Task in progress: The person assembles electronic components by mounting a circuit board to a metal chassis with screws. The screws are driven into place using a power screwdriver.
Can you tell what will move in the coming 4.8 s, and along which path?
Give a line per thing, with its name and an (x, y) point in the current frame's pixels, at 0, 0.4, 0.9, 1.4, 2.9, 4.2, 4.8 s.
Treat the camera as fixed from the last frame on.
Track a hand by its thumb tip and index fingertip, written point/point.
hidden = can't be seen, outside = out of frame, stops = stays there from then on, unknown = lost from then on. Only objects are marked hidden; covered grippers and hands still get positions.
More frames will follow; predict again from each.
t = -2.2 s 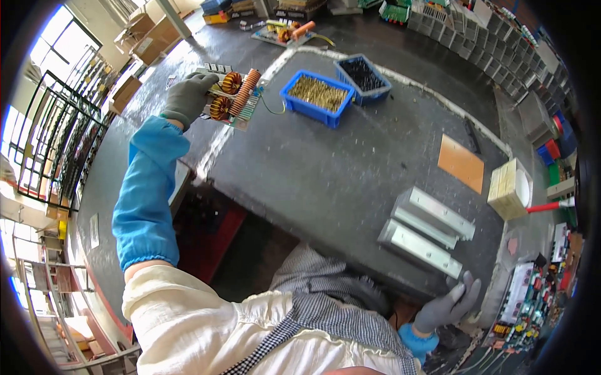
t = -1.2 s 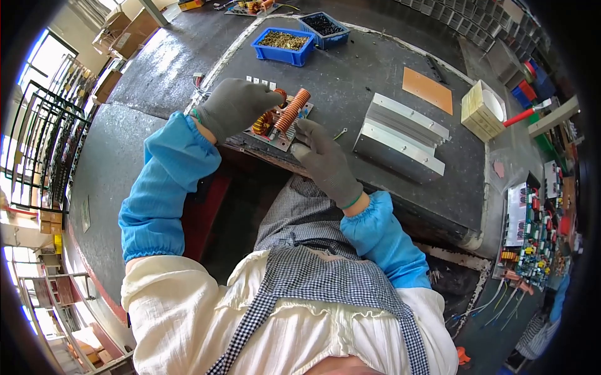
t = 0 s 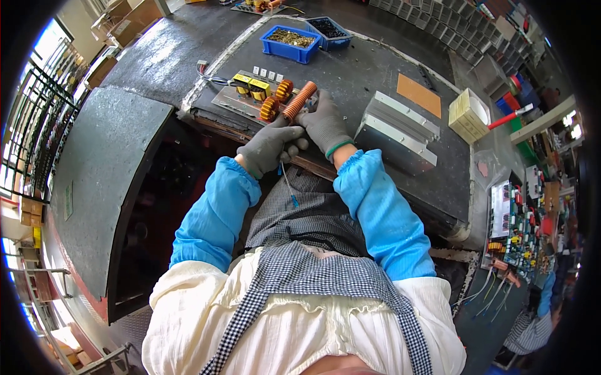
left hand: (299, 128)/(302, 123) (287, 158)/(278, 136) (235, 67)/(234, 61) (244, 94)/(241, 94) (248, 114)/(237, 91) (264, 104)/(256, 87) (251, 101)/(239, 89)
right hand: (298, 114)/(314, 98) (310, 94)/(309, 75) (327, 65)/(331, 62) (331, 63)/(326, 53) (261, 102)/(267, 92) (310, 88)/(308, 75) (333, 84)/(307, 46)

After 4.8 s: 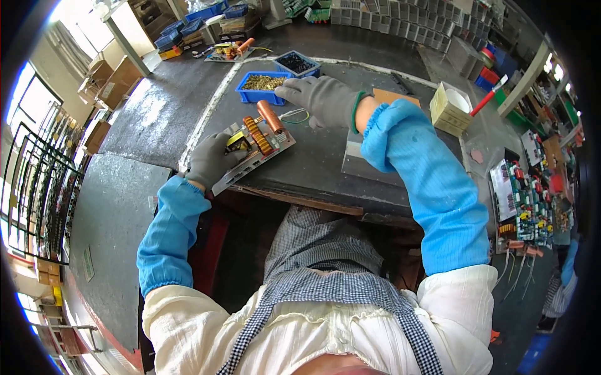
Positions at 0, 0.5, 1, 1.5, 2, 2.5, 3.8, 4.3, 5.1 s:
green circuit board with coils and wires: (249, 150) (224, 140) (418, 112) (420, 140) (410, 148) (407, 154) (407, 156) (409, 156) (412, 155)
left hand: (242, 154)/(229, 144) (193, 161)/(195, 127) (316, 63)/(367, 83) (390, 121)/(387, 137) (375, 136)/(351, 143) (355, 154)/(369, 145) (348, 158)/(371, 148) (345, 159)/(369, 149) (349, 152)/(361, 131)
right hand: (313, 122)/(280, 92) (253, 122)/(215, 56) (488, 137)/(468, 130) (474, 158)/(459, 159) (462, 161)/(447, 164) (463, 180)/(444, 165) (459, 183)/(446, 167) (461, 184)/(453, 170) (362, 194)/(369, 169)

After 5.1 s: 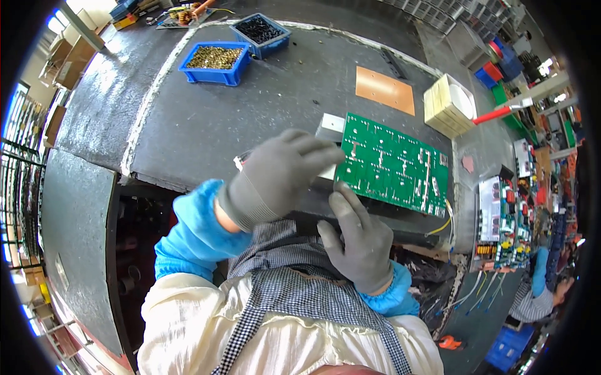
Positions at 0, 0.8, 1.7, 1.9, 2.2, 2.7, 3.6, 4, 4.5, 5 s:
orange and black power screwdriver: (451, 343) (451, 343) (451, 343) (451, 343) (451, 343) (448, 340) (520, 268) (513, 248) (511, 239) (526, 228)
small brass screw: hidden hidden hidden hidden hidden hidden hidden (380, 164) (377, 159) (394, 188)
left hand: (312, 164)/(331, 137) (222, 54)/(223, 49) (324, 83)/(340, 84) (369, 142)/(372, 140) (371, 156)/(371, 153) (370, 167)/(375, 162) (384, 180)/(390, 170) (382, 183)/(386, 171) (381, 184)/(387, 164) (386, 173)/(391, 152)
right hand: (325, 221)/(337, 194) (329, 220)/(336, 198) (320, 218)/(333, 194) (317, 215)/(333, 193) (383, 246)/(405, 234) (451, 348)/(463, 341) (537, 271)/(550, 237) (533, 254)/(545, 205) (533, 240)/(539, 200) (526, 218)/(534, 167)

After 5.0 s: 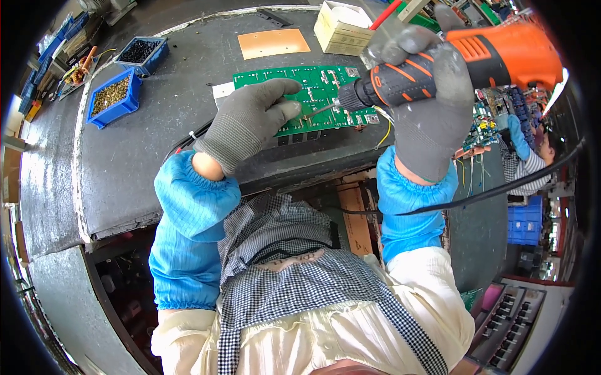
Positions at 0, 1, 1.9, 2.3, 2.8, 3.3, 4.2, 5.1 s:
orange and black power screwdriver: (451, 67) (381, 26) (445, 69) (444, 69) (425, 67) (359, 22) (462, 74) (449, 65)
small brass screw: hidden hidden (287, 105) (293, 104) (284, 117) (273, 124) hidden (272, 123)
small brass screw: hidden hidden hidden hidden hidden hidden (287, 101) (292, 81)
left hand: (293, 110)/(291, 90) (294, 131)/(291, 84) (292, 111)/(291, 100) (292, 111)/(290, 98) (272, 87)/(278, 80) (273, 87)/(279, 82) (291, 114)/(291, 98) (279, 106)/(259, 71)
right hand: (446, 61)/(427, 16) (439, 37)/outside (490, 82)/(463, 25) (484, 71)/(463, 24) (487, 75)/(447, 27) (374, 9)/outside (496, 76)/(470, 20) (478, 57)/(455, 34)

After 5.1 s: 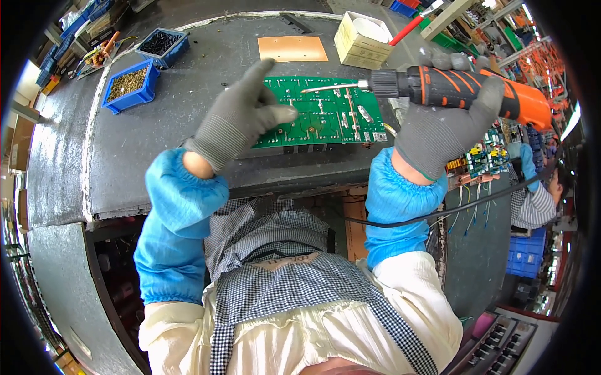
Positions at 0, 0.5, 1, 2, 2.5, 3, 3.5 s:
orange and black power screwdriver: (460, 92) (448, 81) (452, 100) (392, 14) outside (436, 31) (412, 25)
small brass screw: (303, 91) (310, 80) (320, 84) (303, 75) hidden hidden hidden
left hand: (289, 115)/(274, 77) (262, 134)/(253, 77) (268, 156)/(246, 85) (271, 158)/(244, 83) (270, 146)/(251, 82) (287, 133)/(287, 67) (185, 59)/(185, 41)
right hand: (494, 85)/(473, 58) (473, 76)/(468, 53) (485, 102)/(471, 78) outside outside (479, 33)/outside (401, 21)/outside

